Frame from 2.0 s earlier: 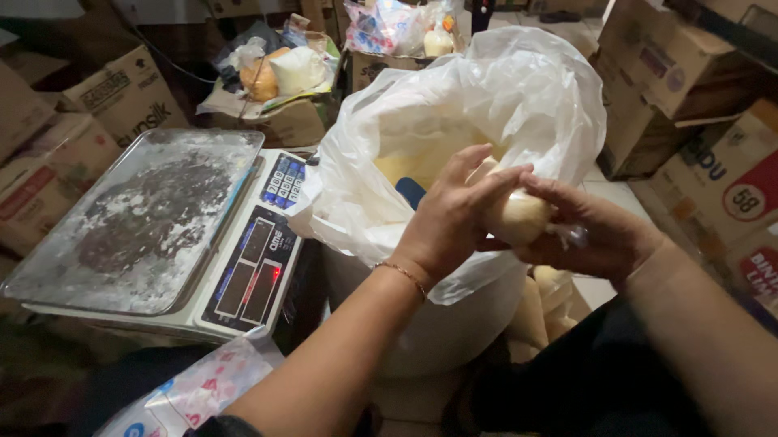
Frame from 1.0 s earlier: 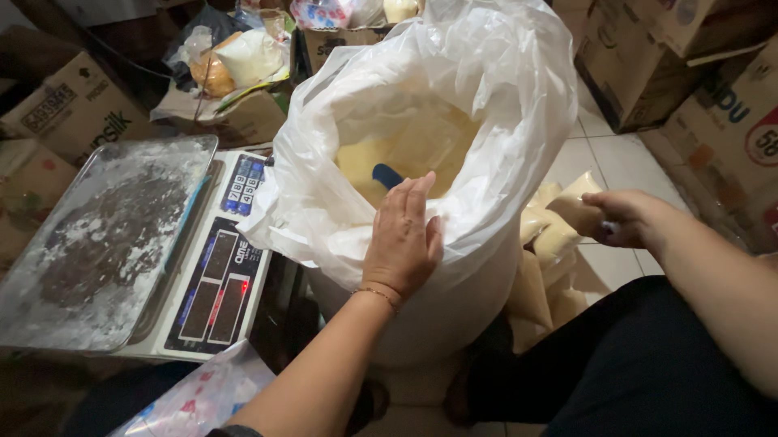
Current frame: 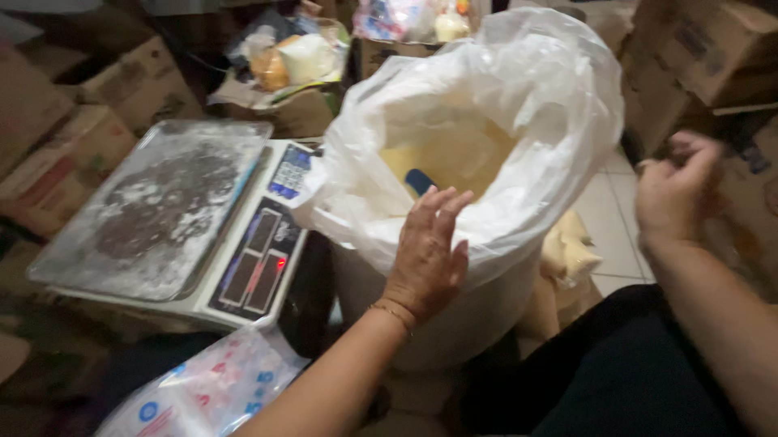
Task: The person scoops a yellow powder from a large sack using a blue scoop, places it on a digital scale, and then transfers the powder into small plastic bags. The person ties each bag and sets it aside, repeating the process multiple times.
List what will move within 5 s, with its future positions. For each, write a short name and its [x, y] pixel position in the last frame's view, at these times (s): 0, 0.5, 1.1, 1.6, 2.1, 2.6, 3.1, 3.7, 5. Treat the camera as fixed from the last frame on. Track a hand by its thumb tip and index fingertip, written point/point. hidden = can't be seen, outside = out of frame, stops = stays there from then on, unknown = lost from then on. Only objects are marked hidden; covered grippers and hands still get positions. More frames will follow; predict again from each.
small clear plastic bag: hidden hidden hidden hidden hidden hidden hidden [253, 331] [340, 294]
left hand: [461, 244]/[463, 192] [346, 277]/[317, 220] [227, 252]/[178, 207] [233, 254]/[186, 210] [218, 251]/[171, 206] [103, 304]/[45, 257] [107, 319]/[55, 274] [102, 322]/[48, 279] [331, 247]/[328, 269]
right hand: [645, 161]/[674, 138] [388, 235]/[377, 205] [296, 330]/[282, 314] [307, 330]/[298, 325] [291, 337]/[284, 344] [295, 350]/[282, 354] [260, 360]/[263, 362] [262, 297]/[264, 307] [336, 263]/[330, 260]

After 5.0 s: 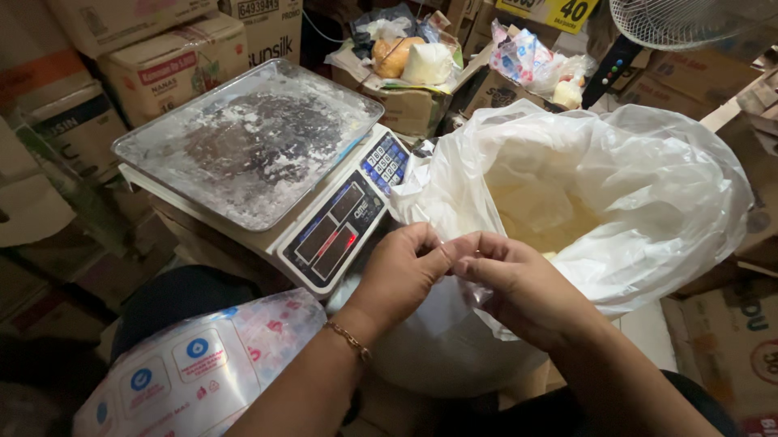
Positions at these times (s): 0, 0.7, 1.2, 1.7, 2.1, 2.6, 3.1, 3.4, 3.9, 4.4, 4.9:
small clear plastic bag: [452, 291] [449, 297] [467, 276] [451, 311] [469, 288] [429, 271] [445, 345] [450, 356] [461, 334] [605, 181] [533, 233]
small clear plastic bag: hidden hidden hidden hidden hidden [487, 253] [295, 75] [272, 153] [262, 150] stops
left hand: [463, 245]/[443, 264] [449, 242]/[444, 246] [477, 239]/[467, 230] [464, 237]/[467, 219] [464, 240]/[479, 246] [400, 227]/[424, 221] [430, 338]/[445, 319] [445, 338]/[453, 335] [448, 301]/[470, 297] [566, 144]/[626, 115] [516, 229]/[538, 194]
right hand: [464, 261]/[453, 256] [449, 267]/[461, 273] [509, 240]/[511, 229] [489, 302]/[466, 284] [500, 242]/[496, 241] [507, 228]/[501, 218] [341, 62]/[337, 38] [306, 148]/[313, 127] [557, 99]/[584, 66] outside outside

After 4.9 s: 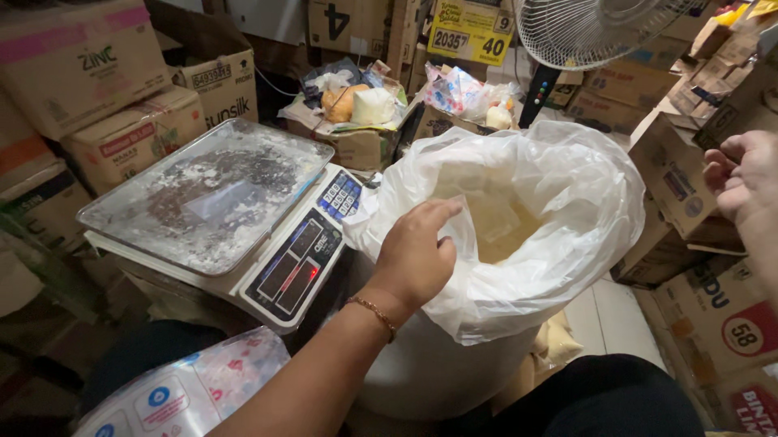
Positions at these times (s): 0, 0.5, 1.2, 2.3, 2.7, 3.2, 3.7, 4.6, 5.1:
small clear plastic bag: [459, 240] [457, 234] [468, 237] [428, 267] [422, 262] [390, 233] [390, 237] [406, 237] [391, 227]
clear plastic scooping container: hidden hidden hidden hidden hidden hidden [483, 227] [471, 233] [452, 236]
left hand: [444, 239]/[459, 206] [441, 231]/[453, 201] [462, 209]/[466, 206] [416, 255]/[430, 228] [401, 248]/[423, 227] [369, 223]/[390, 193] [368, 229]/[389, 201] [385, 226]/[405, 200] [375, 214]/[390, 191]
right hand: [753, 207]/[713, 211] [728, 144]/[699, 151] [740, 123]/[685, 131] [477, 116]/[459, 133] [465, 152]/[456, 166] [443, 206]/[439, 217] [464, 204]/[471, 204] [442, 215]/[442, 221] [429, 230]/[423, 242]

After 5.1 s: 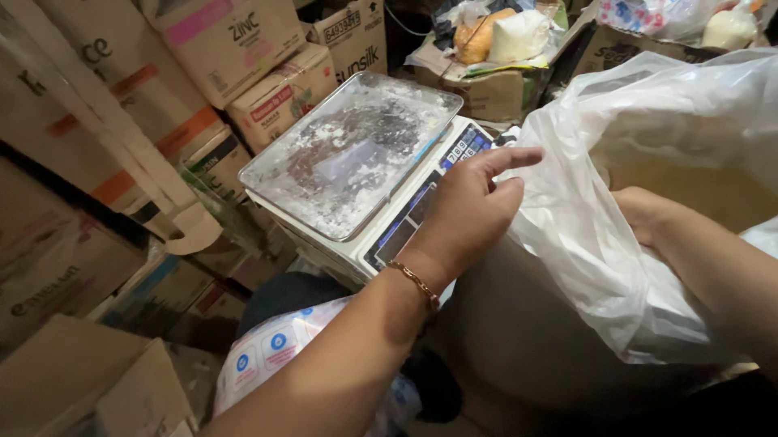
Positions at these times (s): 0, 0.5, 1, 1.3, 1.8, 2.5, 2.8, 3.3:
small clear plastic bag: [535, 204] [556, 205] [592, 193] [650, 163] [682, 196] [681, 199] [674, 200] [631, 166]
clear plastic scooping container: [614, 206] [615, 184] [649, 177] [729, 156] outside outside outside [726, 156]
left hand: [515, 186]/[539, 157] [531, 186]/[559, 159] [567, 168]/[603, 143] [641, 117]/[669, 101] [696, 144]/[691, 157] [723, 133]/[738, 133] [714, 134]/[721, 142] [634, 132]/[656, 118]
right hand: [581, 197]/[569, 210] [586, 201]/[602, 154] [626, 201]/[614, 195] [776, 176]/[754, 160] outside outside outside [737, 198]/[774, 117]

